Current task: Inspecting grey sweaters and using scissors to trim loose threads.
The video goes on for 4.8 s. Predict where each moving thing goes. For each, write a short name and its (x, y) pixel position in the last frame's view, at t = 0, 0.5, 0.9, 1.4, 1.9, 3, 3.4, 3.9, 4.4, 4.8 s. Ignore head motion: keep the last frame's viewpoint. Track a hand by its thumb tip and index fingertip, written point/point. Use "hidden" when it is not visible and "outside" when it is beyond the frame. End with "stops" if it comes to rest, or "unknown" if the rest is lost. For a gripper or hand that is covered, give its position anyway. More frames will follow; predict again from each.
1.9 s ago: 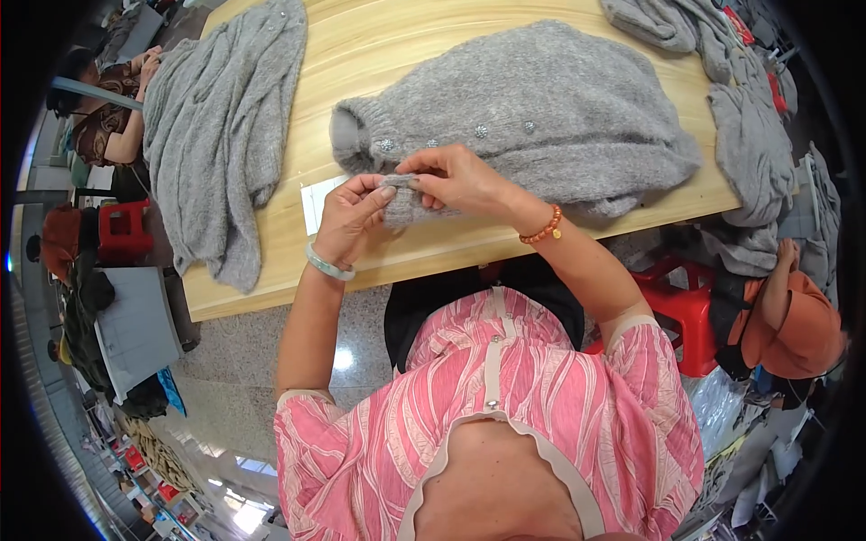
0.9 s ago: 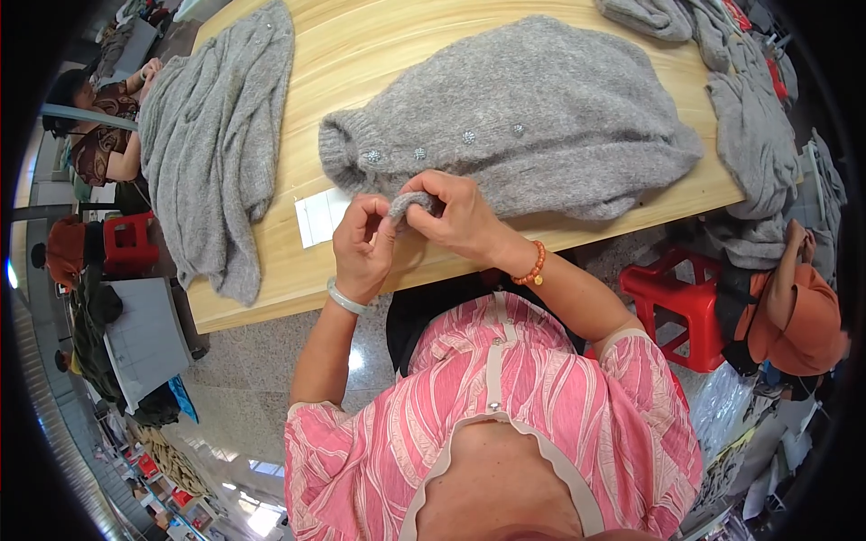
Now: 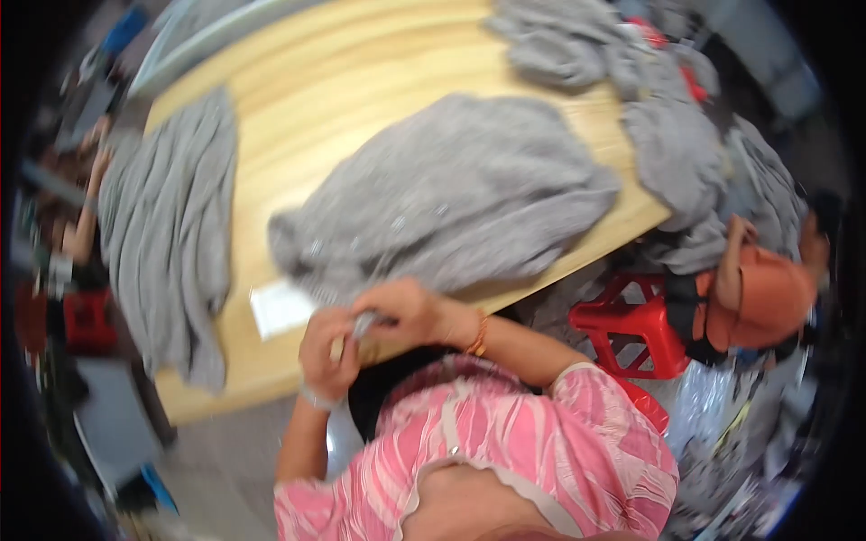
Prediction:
grey buttoned knit sweater: (447, 200) (459, 189) (464, 191) (439, 203) (453, 199) (477, 190) (478, 191) (466, 187) (456, 200) (423, 220)
left hand: (349, 333)/(348, 324) (347, 324)/(349, 311) (337, 321)/(337, 315) (345, 306)/(336, 296) (316, 243)/(312, 250) (337, 290)/(344, 295) (340, 306)/(340, 281) (339, 298)/(341, 288) (352, 283)/(354, 278) (353, 284)/(357, 278)
right hand: (368, 330)/(356, 311) (366, 331)/(363, 310) (367, 322)/(360, 307) (378, 317)/(370, 300) (372, 326)/(362, 314) (358, 297)/(353, 273) (355, 303)/(355, 283) (359, 299)/(361, 284) (378, 288)/(372, 274) (387, 286)/(374, 277)

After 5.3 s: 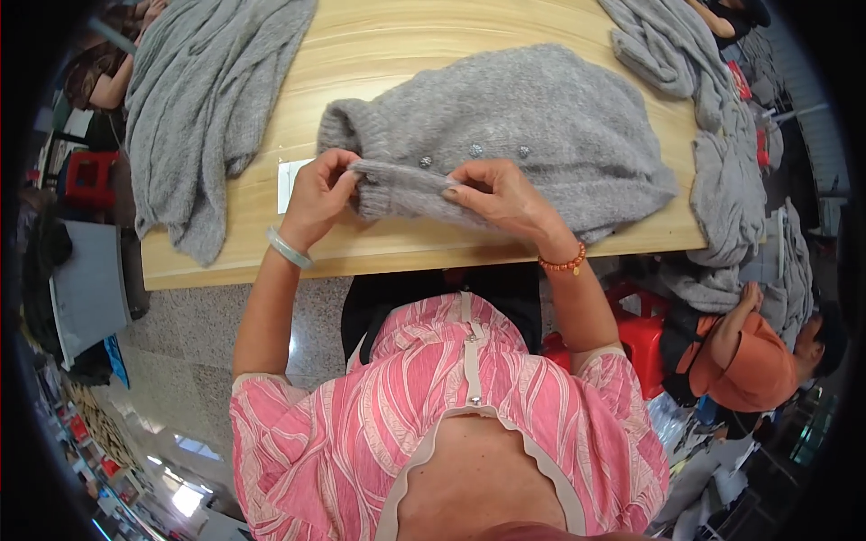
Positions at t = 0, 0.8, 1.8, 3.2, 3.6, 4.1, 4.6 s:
grey buttoned knit sweater: (503, 138) (555, 142) (525, 138) (518, 148) (533, 140) (541, 146) (527, 142)
left hand: (356, 176)/(361, 168) (423, 187)/(412, 185) (412, 204)/(411, 192) (440, 179)/(438, 181) (434, 195)/(439, 180) (408, 194)/(410, 187) (415, 183)/(418, 179)
right hand: (450, 194)/(450, 195) (448, 180)/(446, 173) (435, 205)/(431, 193) (452, 192)/(451, 174) (448, 191)/(443, 173) (429, 208)/(430, 198) (446, 193)/(440, 181)

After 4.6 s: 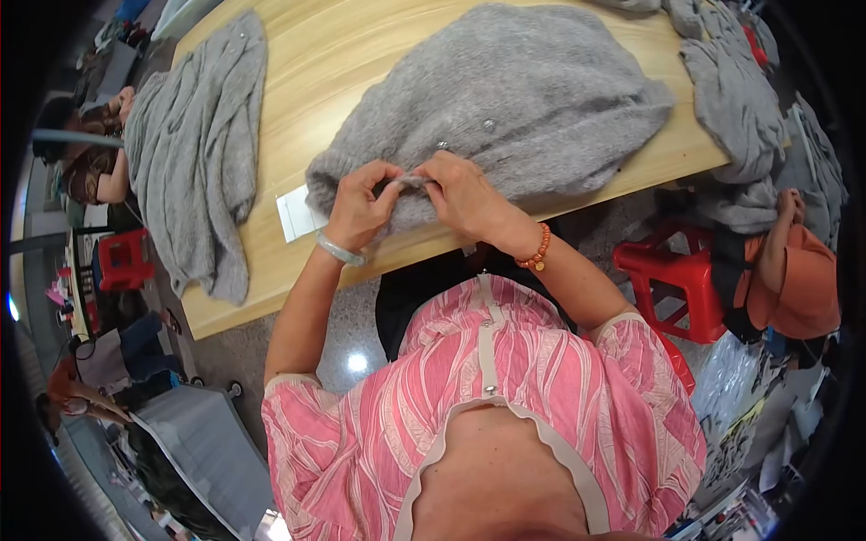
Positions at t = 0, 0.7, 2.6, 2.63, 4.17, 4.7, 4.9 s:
grey buttoned knit sweater: (494, 108) (487, 115) (528, 106) (525, 104) (506, 95) (502, 104) (495, 103)
right hand: (431, 184)/(421, 175) (422, 195)/(414, 184) (416, 197)/(414, 182) (415, 197)/(413, 182) (415, 194)/(408, 186) (423, 192)/(415, 186) (425, 192)/(418, 184)

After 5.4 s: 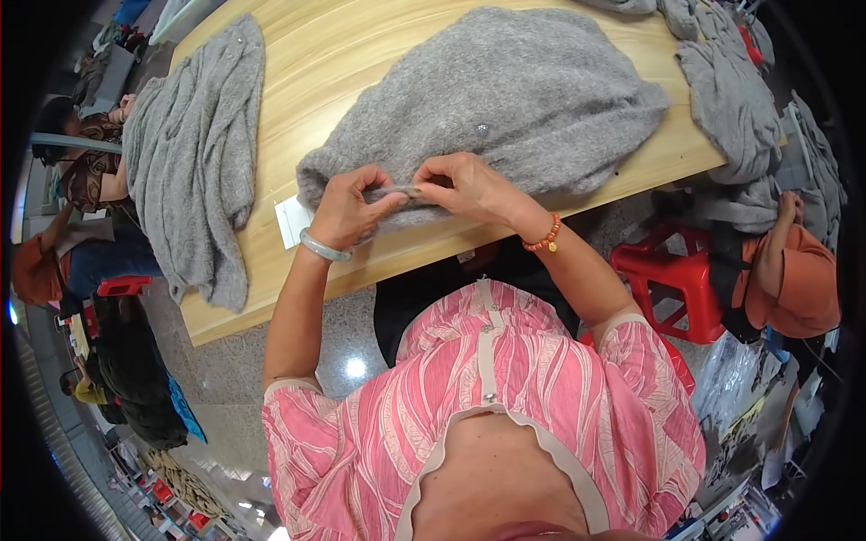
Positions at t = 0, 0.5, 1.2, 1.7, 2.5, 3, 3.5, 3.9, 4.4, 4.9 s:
grey buttoned knit sweater: (487, 111) (494, 109) (510, 104) (507, 93) (501, 104) (503, 100) (492, 105) (489, 102) (493, 102) (502, 102)
left hand: (397, 199)/(388, 191) (436, 193)/(431, 177) (428, 205)/(435, 198) (419, 194)/(419, 194) (420, 153)/(422, 144) (434, 150)/(427, 149) (432, 165)/(435, 169) (431, 186)/(431, 171) (424, 181)/(426, 174) (413, 180)/(417, 177)
right hand: (423, 189)/(427, 184) (453, 183)/(442, 175) (440, 179)/(441, 187) (429, 194)/(433, 183) (438, 207)/(438, 196) (443, 192)/(442, 181) (446, 183)/(440, 166) (448, 179)/(444, 162) (450, 187)/(442, 174) (442, 185)/(435, 175)

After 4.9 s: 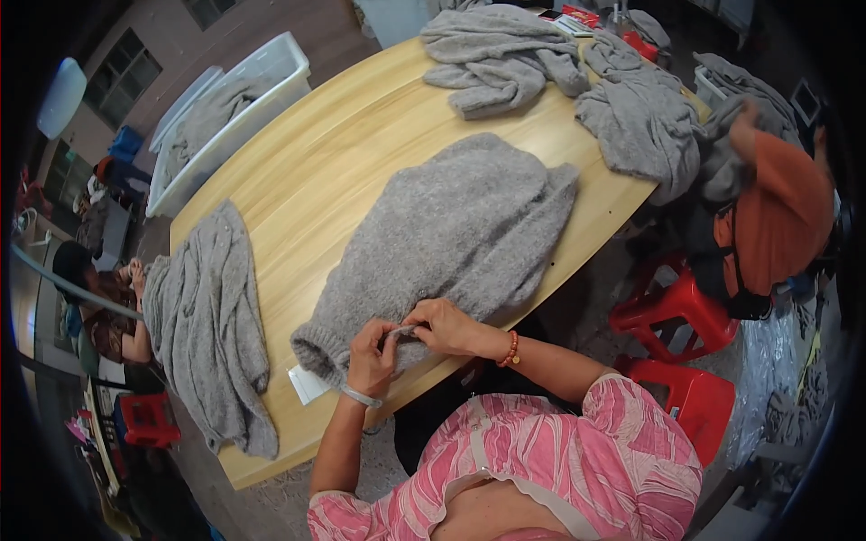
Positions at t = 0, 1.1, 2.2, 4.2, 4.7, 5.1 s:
grey buttoned knit sweater: (444, 246) (447, 240) (446, 239) (443, 254) (423, 262) (452, 250)
left hand: (392, 333)/(394, 330) (391, 348)/(394, 345) (394, 345)/(396, 342) (423, 346)/(416, 342) (410, 337)/(407, 326) (401, 304)/(399, 300)
right hand: (417, 330)/(410, 324) (416, 348)/(411, 343) (417, 348)/(417, 342) (428, 337)/(422, 328) (432, 336)/(426, 327) (413, 336)/(412, 324)

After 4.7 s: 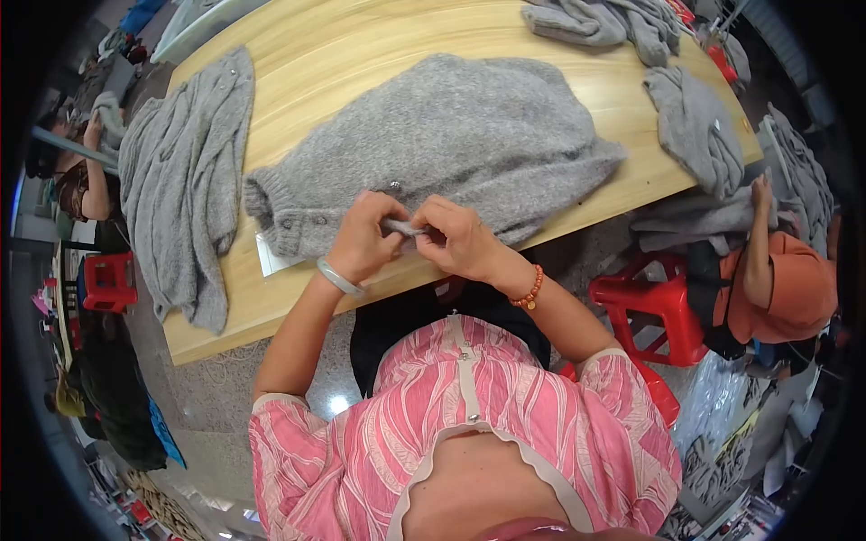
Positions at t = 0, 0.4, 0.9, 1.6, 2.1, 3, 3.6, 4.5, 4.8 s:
grey buttoned knit sweater: (440, 151) (474, 151) (480, 154) (472, 149) (460, 145) (472, 144) (431, 154) (464, 151) (444, 159)
left hand: (399, 229)/(400, 217) (400, 190)/(400, 186) (382, 184)/(390, 184) (373, 183)/(383, 183) (384, 215)/(389, 197) (387, 205)/(389, 203) (397, 221)/(402, 213) (383, 219)/(388, 219) (387, 223)/(390, 221)
right hand: (425, 235)/(422, 223) (404, 230)/(406, 216) (393, 202)/(393, 192) (389, 204)/(394, 194) (394, 210)/(397, 202) (407, 220)/(412, 217) (430, 221)/(415, 211) (406, 233)/(404, 231) (420, 230)/(415, 226)

